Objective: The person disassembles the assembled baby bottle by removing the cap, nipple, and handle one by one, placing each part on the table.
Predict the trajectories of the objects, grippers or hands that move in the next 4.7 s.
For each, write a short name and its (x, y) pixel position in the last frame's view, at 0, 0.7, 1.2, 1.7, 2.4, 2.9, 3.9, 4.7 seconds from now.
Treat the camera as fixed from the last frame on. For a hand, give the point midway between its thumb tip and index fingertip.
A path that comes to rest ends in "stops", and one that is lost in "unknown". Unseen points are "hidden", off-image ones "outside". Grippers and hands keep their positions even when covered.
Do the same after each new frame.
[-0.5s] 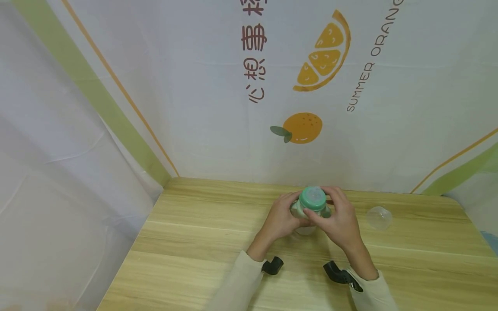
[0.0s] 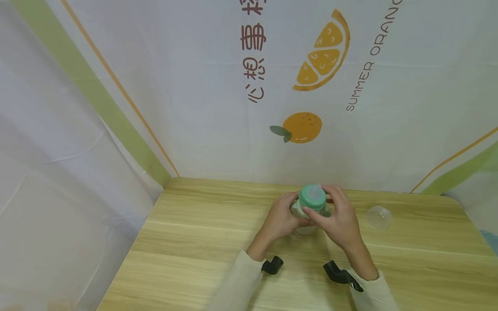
green bottle collar with clear nipple and straw: (313, 196) (315, 194) (317, 193) (320, 192) (326, 191) (331, 190) (340, 190) (346, 191)
right hand: (307, 200) (309, 198) (311, 197) (313, 195) (318, 194) (323, 193) (330, 192) (335, 192)

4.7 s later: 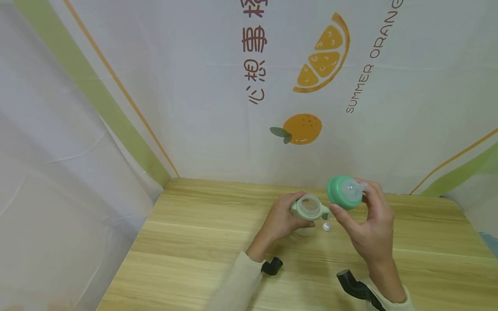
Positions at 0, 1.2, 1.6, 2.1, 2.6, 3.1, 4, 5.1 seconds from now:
green bottle collar with clear nipple and straw: (345, 192) (369, 188) (379, 187) (381, 187) (377, 188) (375, 189) (368, 190) (364, 192)
right hand: (335, 193) (361, 193) (371, 192) (374, 190) (372, 190) (370, 190) (364, 190) (360, 191)

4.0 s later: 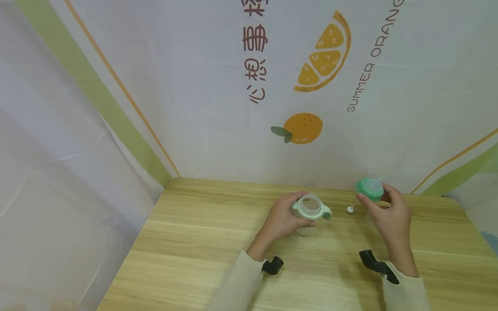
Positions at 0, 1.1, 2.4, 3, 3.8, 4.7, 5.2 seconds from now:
green bottle collar with clear nipple and straw: (370, 189) (365, 191) (351, 211) (350, 210) (350, 215) (351, 220) (351, 222)
right hand: (365, 189) (361, 191) (347, 212) (347, 210) (348, 217) (349, 221) (354, 218)

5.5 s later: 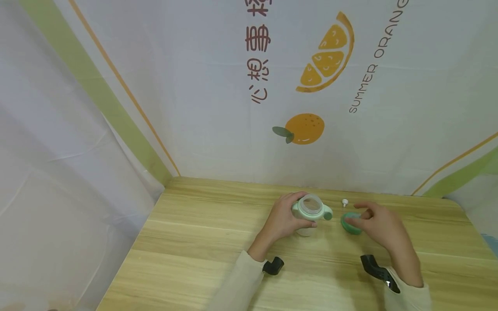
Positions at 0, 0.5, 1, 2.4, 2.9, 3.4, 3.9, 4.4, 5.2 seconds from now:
right hand: (348, 212) (326, 213) (323, 214) (322, 215) (321, 217) stops

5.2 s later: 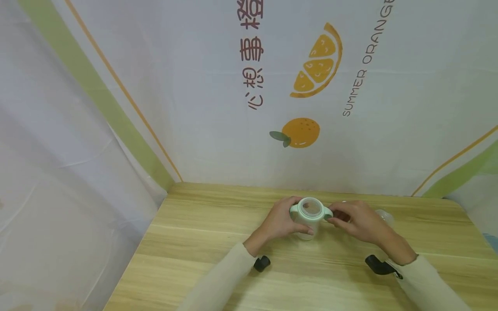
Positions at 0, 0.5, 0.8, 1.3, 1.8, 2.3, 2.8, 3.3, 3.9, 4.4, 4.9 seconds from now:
pale green two-handled bottle ring: (310, 209) (311, 208) (311, 205) (315, 200) (321, 194) (327, 193) (329, 195) (331, 198) (330, 204) (329, 210) (328, 214)
right hand: (323, 220) (323, 219) (324, 218) (328, 216) (334, 214) (338, 216) (338, 218) (338, 224) (334, 227) (336, 231) (335, 235)

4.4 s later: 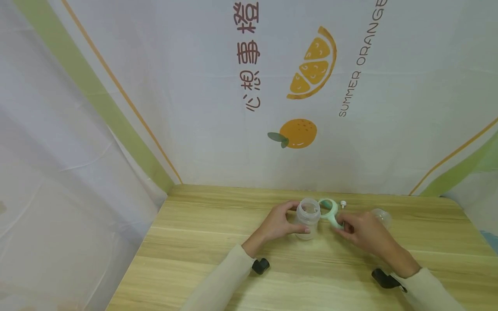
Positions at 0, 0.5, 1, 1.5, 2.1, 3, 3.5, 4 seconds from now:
pale green two-handled bottle ring: (328, 209) (327, 214) (326, 218) stops
right hand: (334, 231) (334, 234) (334, 237) (334, 240) (333, 243) (334, 243) (336, 237) (325, 225)

